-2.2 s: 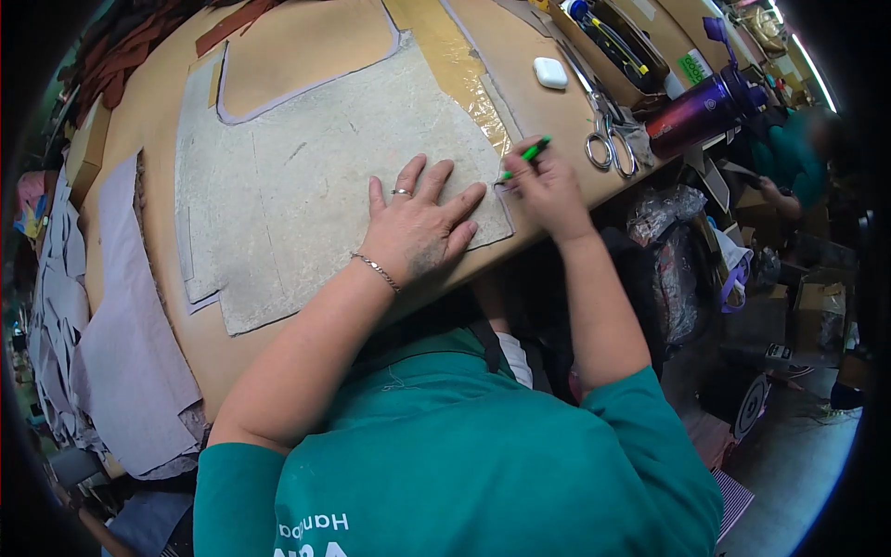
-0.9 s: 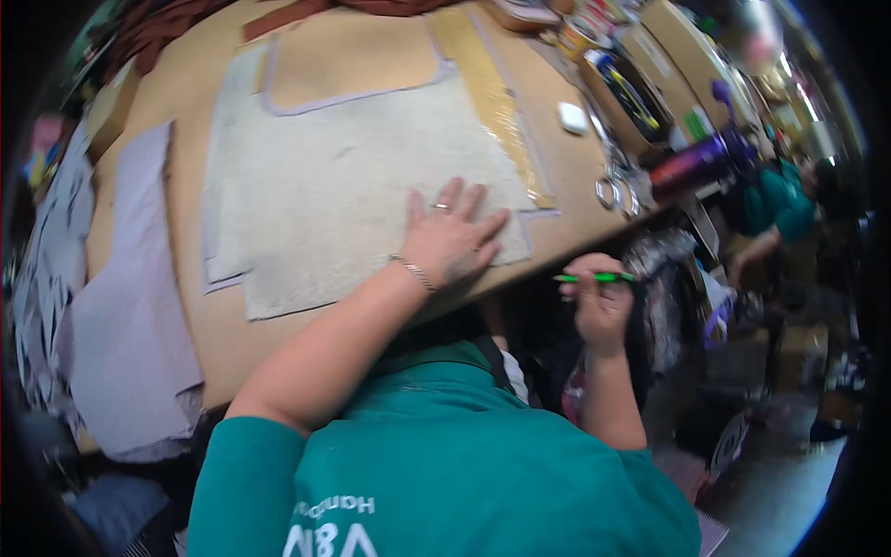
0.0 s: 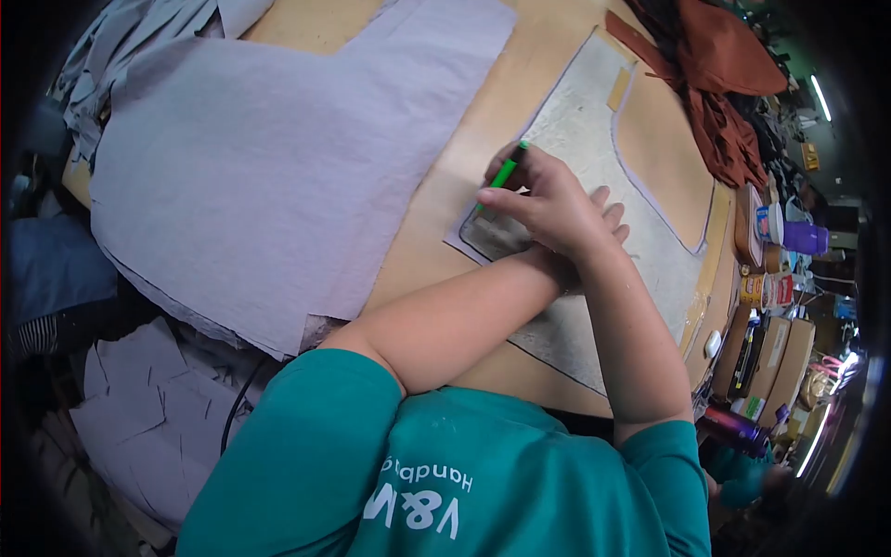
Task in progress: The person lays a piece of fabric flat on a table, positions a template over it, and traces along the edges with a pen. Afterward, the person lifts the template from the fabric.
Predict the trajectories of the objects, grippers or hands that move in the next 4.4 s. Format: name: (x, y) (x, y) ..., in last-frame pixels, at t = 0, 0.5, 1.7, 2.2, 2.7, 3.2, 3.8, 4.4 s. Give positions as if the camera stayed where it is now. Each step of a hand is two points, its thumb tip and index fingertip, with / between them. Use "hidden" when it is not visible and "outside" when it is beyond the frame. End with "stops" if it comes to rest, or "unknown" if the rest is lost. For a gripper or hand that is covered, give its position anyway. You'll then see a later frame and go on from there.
green pen: (504, 173) (529, 129) (489, 160) (523, 129) (617, 28) (661, 122) (665, 101) (649, 75)
left hand: (610, 269)/(626, 226) (618, 266)/(625, 219) (624, 251)/(623, 217) (610, 271)/(614, 233) (616, 271)/(625, 221) (632, 215)/(628, 190) (621, 77)/(624, 67) (623, 77)/(624, 65)
right hand: (483, 194)/(495, 179) (512, 143)/(521, 135) (473, 185)/(486, 170) (505, 147)/(514, 137) (602, 23)/(612, 25) (656, 110)/(652, 114) (660, 89)/(656, 96) (642, 73)/(646, 72)

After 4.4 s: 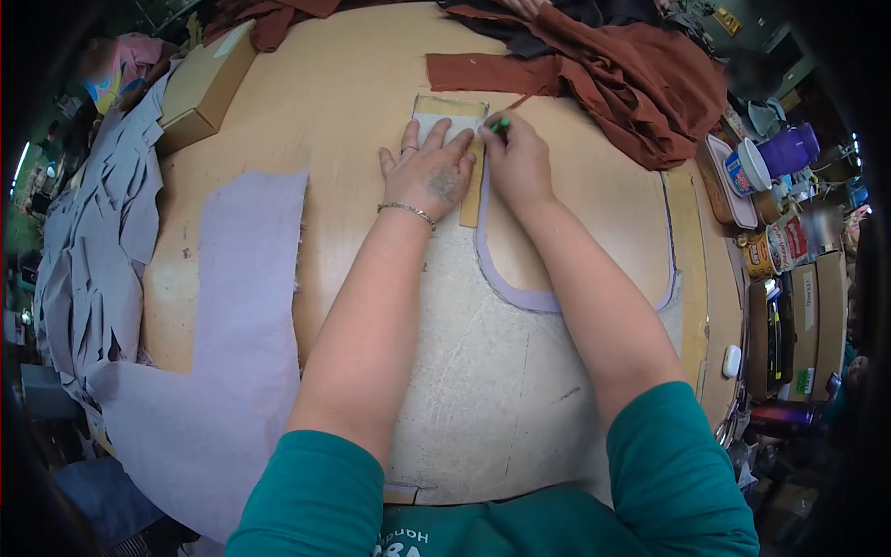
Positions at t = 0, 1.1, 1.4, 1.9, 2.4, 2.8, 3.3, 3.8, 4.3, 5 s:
green pen: (497, 127) (680, 158) (689, 160) (519, 102) (491, 255) (685, 298) (511, 250) (583, 312) (717, 269) (717, 277)
grey U-shaped template with yellow tape: (515, 373) (515, 373) (515, 373) (515, 373) (515, 373) (515, 373) (515, 373) (515, 373) (515, 373) (543, 372)
left hand: (467, 157)/(465, 132) (471, 159)/(466, 134) (471, 158)/(466, 134) (467, 159)/(464, 134) (466, 158)/(462, 132) (470, 157)/(465, 133) (467, 158)/(462, 134) (467, 158)/(463, 132) (470, 157)/(465, 131) (667, 198)/(663, 176)
right hand: (487, 131)/(492, 125) (667, 162)/(668, 160) (684, 154)/(684, 154) (499, 103)/(504, 104) (481, 267)/(486, 254) (668, 306)/(670, 303) (493, 270)/(504, 261) (566, 317)/(571, 308) (713, 283)/(716, 272) (705, 280)/(710, 281)

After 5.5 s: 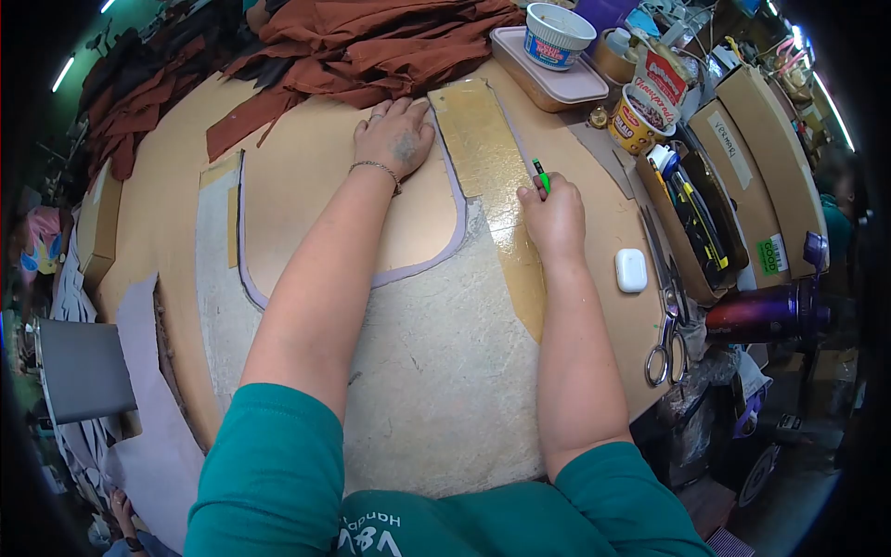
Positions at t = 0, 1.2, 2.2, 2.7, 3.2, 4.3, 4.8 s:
green pen: (543, 178) (439, 221) (469, 66) (457, 63) (508, 78) (522, 102) (546, 160)
left hand: (426, 125)/(421, 102) (513, 349)/(506, 280) (467, 196)/(466, 174) (485, 150)/(461, 107) (495, 167)/(463, 109) stops
right hand: (523, 193)/(540, 188) (424, 225)/(430, 227) (458, 56)/(462, 65) (445, 59)/(453, 64) (495, 74)/(502, 75) (507, 99)/(513, 98) (531, 160)/(536, 157)

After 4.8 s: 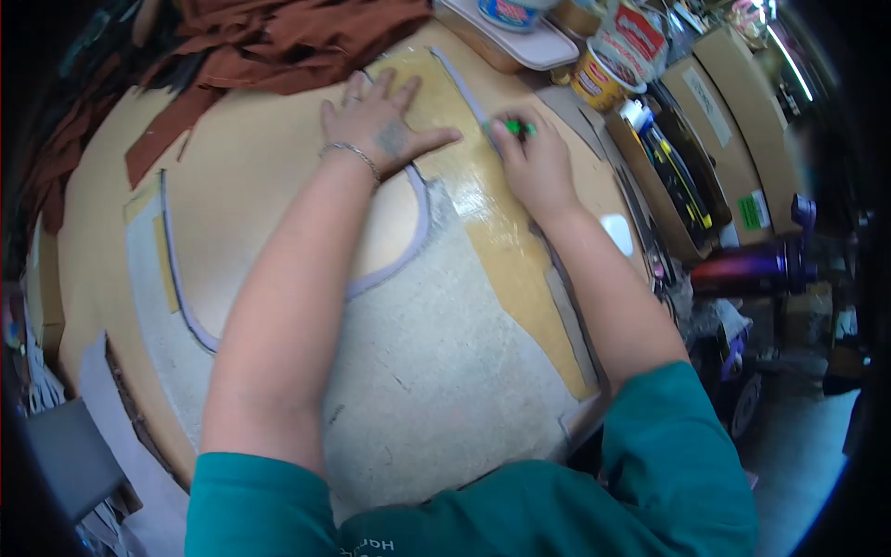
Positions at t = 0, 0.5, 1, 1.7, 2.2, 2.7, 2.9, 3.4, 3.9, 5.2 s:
green pen: (514, 127) (651, 427) (599, 351) (615, 435) (616, 395) (626, 254) (502, 151) (448, 136) (438, 149) (558, 242)
grey U-shaped template with yellow tape: (365, 379) (365, 379) (364, 382) (384, 437) (379, 424) (382, 422) (382, 422) (382, 422) (382, 422) (359, 381)
left hand: (453, 141)/(409, 77) (457, 146)/(414, 78) (175, 395)/(155, 374) (235, 519)/(232, 510) (252, 515)/(231, 503) (444, 450)/(428, 418) (502, 359)/(479, 299) unknown
right hand: (497, 129)/(501, 124) (644, 424)/(650, 418) (585, 360)/(594, 341) (594, 445)/(605, 432) (591, 411)/(604, 398) (618, 259)/(592, 268) (494, 122)/(482, 141) (422, 154)/(436, 144) (416, 169)/(424, 155) (533, 264)/(549, 247)

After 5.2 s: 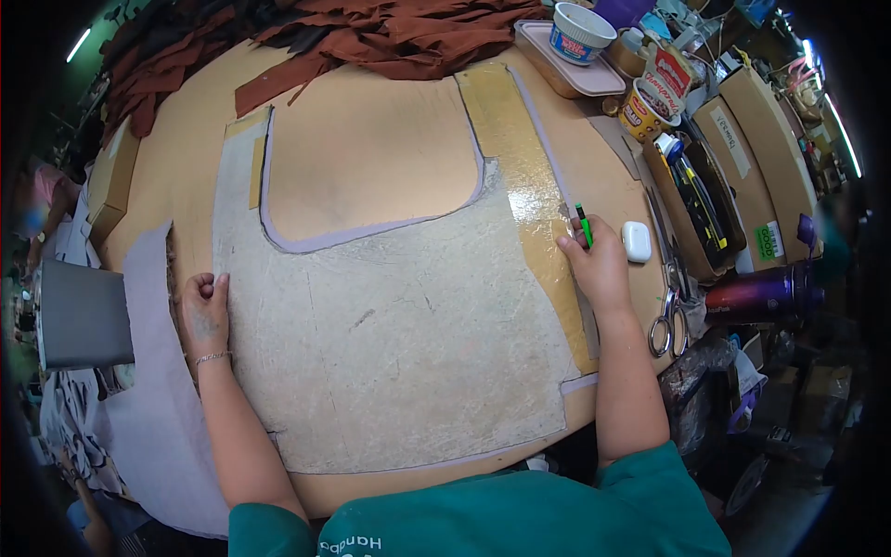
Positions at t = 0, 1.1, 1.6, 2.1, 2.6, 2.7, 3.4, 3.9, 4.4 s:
left hand: (223, 276)/(209, 280) (221, 272)/(210, 277) (222, 280)/(211, 284) (222, 288)/(212, 293) (222, 286)/(208, 285) (242, 284)/(218, 273) (262, 275)/(233, 257) (261, 274)/(233, 255) (351, 296)/(326, 256)

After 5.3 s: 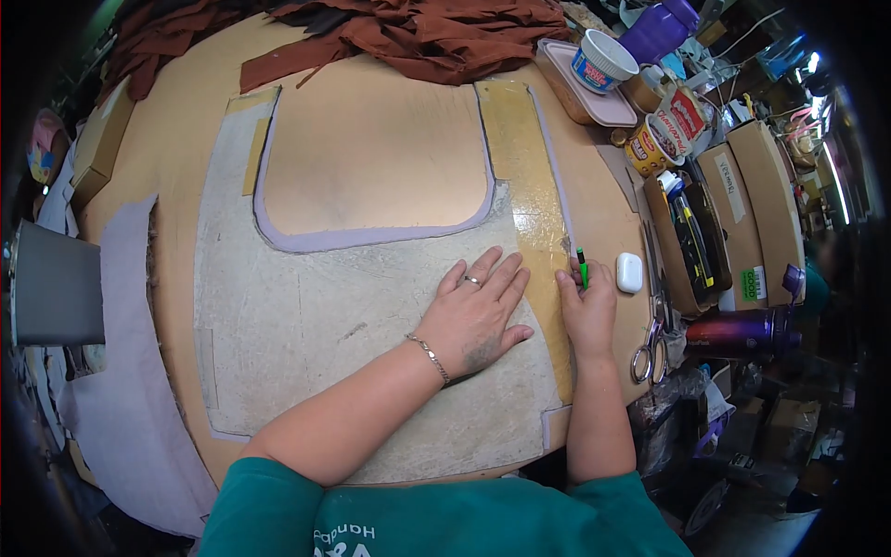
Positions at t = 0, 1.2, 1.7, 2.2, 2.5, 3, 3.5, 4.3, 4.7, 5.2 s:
green pen: (582, 270) (512, 155) (517, 148) (509, 164) (503, 115) (600, 222) (600, 361) (621, 400) (609, 388) (605, 407)
grey U-shaped template with yellow tape: (383, 320) (380, 323) (380, 323) (380, 323) (380, 323) (380, 323) (388, 362) (421, 370) (418, 360) (413, 404)
right hand: (564, 274)/(575, 270) (496, 157)/(499, 157) (503, 143)/(507, 147) (493, 164)/(496, 164) (487, 117)/(492, 118) (585, 220)/(576, 224) (574, 366)/(589, 360) (598, 409)/(609, 385) (589, 396)/(603, 373) (594, 416)/(608, 396)

